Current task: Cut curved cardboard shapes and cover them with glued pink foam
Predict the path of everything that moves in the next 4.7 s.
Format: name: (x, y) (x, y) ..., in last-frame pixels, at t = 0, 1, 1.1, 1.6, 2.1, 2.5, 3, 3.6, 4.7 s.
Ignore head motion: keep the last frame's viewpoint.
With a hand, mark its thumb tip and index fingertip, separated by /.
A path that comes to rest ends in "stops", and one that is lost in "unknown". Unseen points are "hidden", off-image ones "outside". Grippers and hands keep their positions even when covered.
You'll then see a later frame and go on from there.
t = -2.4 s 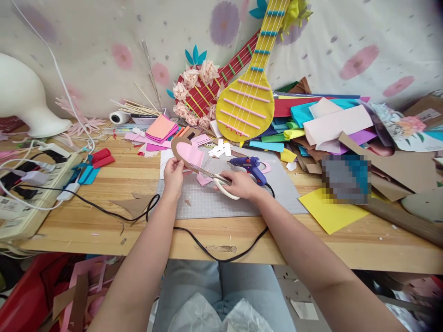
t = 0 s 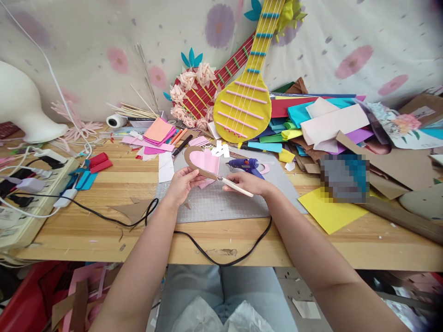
left hand: (201, 170)/(199, 171) (203, 171)/(202, 171) (203, 170)/(202, 171) (201, 172)/(202, 172) (202, 172)/(204, 171) (204, 173)/(205, 171) (202, 172)/(204, 170) (203, 173)/(206, 172) (203, 176)/(205, 178)

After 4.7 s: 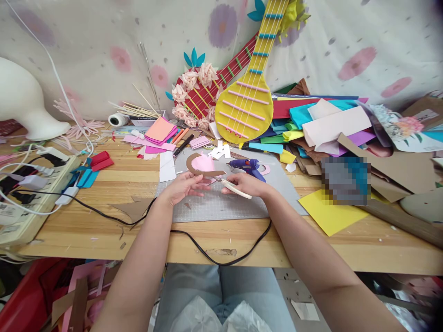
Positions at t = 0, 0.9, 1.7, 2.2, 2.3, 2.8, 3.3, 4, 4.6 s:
curved cardboard shape with pink foam backing: (198, 170) (199, 171) (200, 170) (200, 170) (200, 170) (201, 168) (199, 167) (199, 166) (181, 172)
pink foam offcut: (204, 163) (206, 162) (205, 163) (205, 162) (205, 162) (205, 160) (204, 159) (204, 159) (189, 168)
left hand: (203, 175)/(206, 178) (195, 166)/(190, 169) (196, 166)/(191, 169) (196, 167)/(192, 169) (196, 167)/(191, 169) (197, 167)/(192, 169) (197, 165)/(192, 168) (197, 166)/(193, 169) (173, 162)/(170, 164)

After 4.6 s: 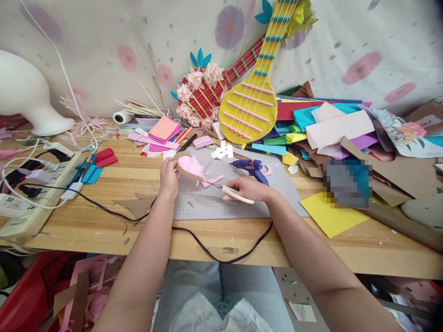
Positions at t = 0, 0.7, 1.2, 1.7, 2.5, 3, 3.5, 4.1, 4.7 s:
white-handled scissors: (226, 189) (224, 183) (228, 184) (230, 183) (229, 181) stops
curved cardboard shape with pink foam backing: (185, 171) (183, 163) (192, 164) (197, 164) (198, 165) stops
pink foam offcut: (192, 167) (190, 176) (201, 179) (204, 181) stops
left hand: (177, 160)/(174, 162) (186, 160)/(182, 162) (197, 164)/(194, 167) (199, 161)/(197, 168) (201, 164)/(199, 170) (199, 165)/(197, 170) (198, 165)/(198, 170) (201, 166)/(201, 171) (202, 167)/(200, 171)
right hand: (223, 198)/(234, 197) (221, 192)/(228, 193) (223, 192)/(237, 195) (226, 191)/(238, 199) (224, 188)/(239, 195) (224, 188)/(237, 193) (224, 184)/(239, 189) stops

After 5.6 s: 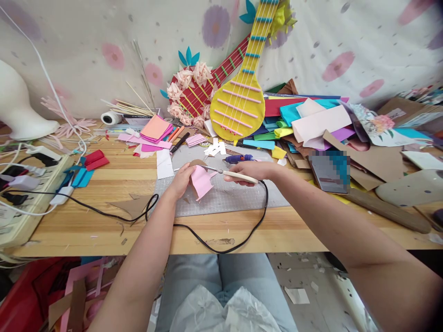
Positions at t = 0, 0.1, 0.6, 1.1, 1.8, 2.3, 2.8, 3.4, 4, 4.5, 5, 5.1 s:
white-handled scissors: (228, 173) (229, 173) (229, 171) (231, 170) (234, 169) (236, 169) (233, 167) (227, 158) (217, 154) (213, 161) (211, 165) (210, 167)
curved cardboard shape with pink foam backing: (196, 163) (196, 163) (197, 164) (198, 165) (199, 165) (200, 166) (200, 166) (201, 166) (192, 165) (193, 180) (197, 178) (196, 177)
left hand: (198, 167)/(199, 167) (198, 168)/(198, 168) (200, 170)/(200, 169) (201, 171)/(202, 170) (204, 171)/(204, 171) (205, 174)/(204, 172) (205, 172)/(206, 171) (206, 172)/(205, 171) (198, 167)/(193, 165) (192, 161)/(198, 170) (194, 166)/(198, 169) (192, 166)/(193, 165)
right hand: (222, 180)/(236, 182) (223, 181)/(236, 182) (223, 179)/(237, 182) (226, 178)/(236, 182) (229, 179)/(246, 179) (230, 180)/(249, 178) (227, 177)/(246, 174) (222, 167)/(235, 164) (206, 166)/(217, 161) (201, 171)/(207, 167) (204, 169)/(210, 165) (206, 173)/(212, 169)

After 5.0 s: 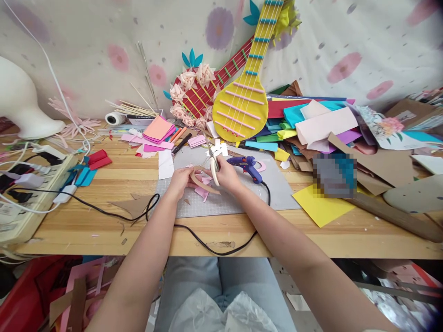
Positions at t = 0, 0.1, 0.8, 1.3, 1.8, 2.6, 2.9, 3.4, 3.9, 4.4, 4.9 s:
white-handled scissors: (213, 166) (212, 169) (216, 179) (218, 179) (221, 180) (220, 179) (219, 181) (221, 179) stops
curved cardboard shape with pink foam backing: (199, 179) (198, 179) (193, 160) stops
left hand: (195, 167)/(199, 171) (193, 168)/(195, 166) (188, 165)/(185, 166) (191, 163)/(187, 162) (193, 163)/(189, 163) (192, 165)/(188, 165) (192, 167)/(188, 166) stops
right hand: (205, 170)/(211, 166) (207, 174)/(214, 170) (214, 187)/(225, 183) (216, 188)/(224, 185) (218, 186)/(228, 185) (217, 187)/(226, 187) (217, 190)/(226, 189) (219, 189)/(228, 187) (217, 187)/(227, 187) (218, 188)/(228, 187) (215, 184)/(225, 185)

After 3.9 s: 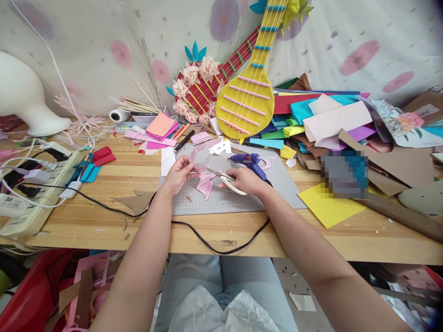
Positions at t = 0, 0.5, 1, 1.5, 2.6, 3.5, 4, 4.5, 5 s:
white-handled scissors: (221, 175) (223, 176) (222, 173) (221, 174) (220, 171) (240, 171) stops
curved cardboard shape with pink foam backing: (195, 157) (196, 157) (195, 157) (193, 157) (196, 165) (211, 164) (209, 175) stops
left hand: (196, 164)/(191, 164) (197, 165)/(192, 166) (196, 165)/(192, 165) (195, 165)/(187, 161) (203, 165)/(201, 167) (208, 168)/(204, 172) (211, 168)/(209, 177) (208, 169)/(204, 178) (208, 169)/(203, 179)
right hand: (219, 184)/(229, 184) (220, 186)/(230, 184) (217, 181)/(228, 182) (216, 182)/(227, 181) (214, 177)/(215, 168) (214, 168)/(215, 172) (212, 165)/(214, 171) stops

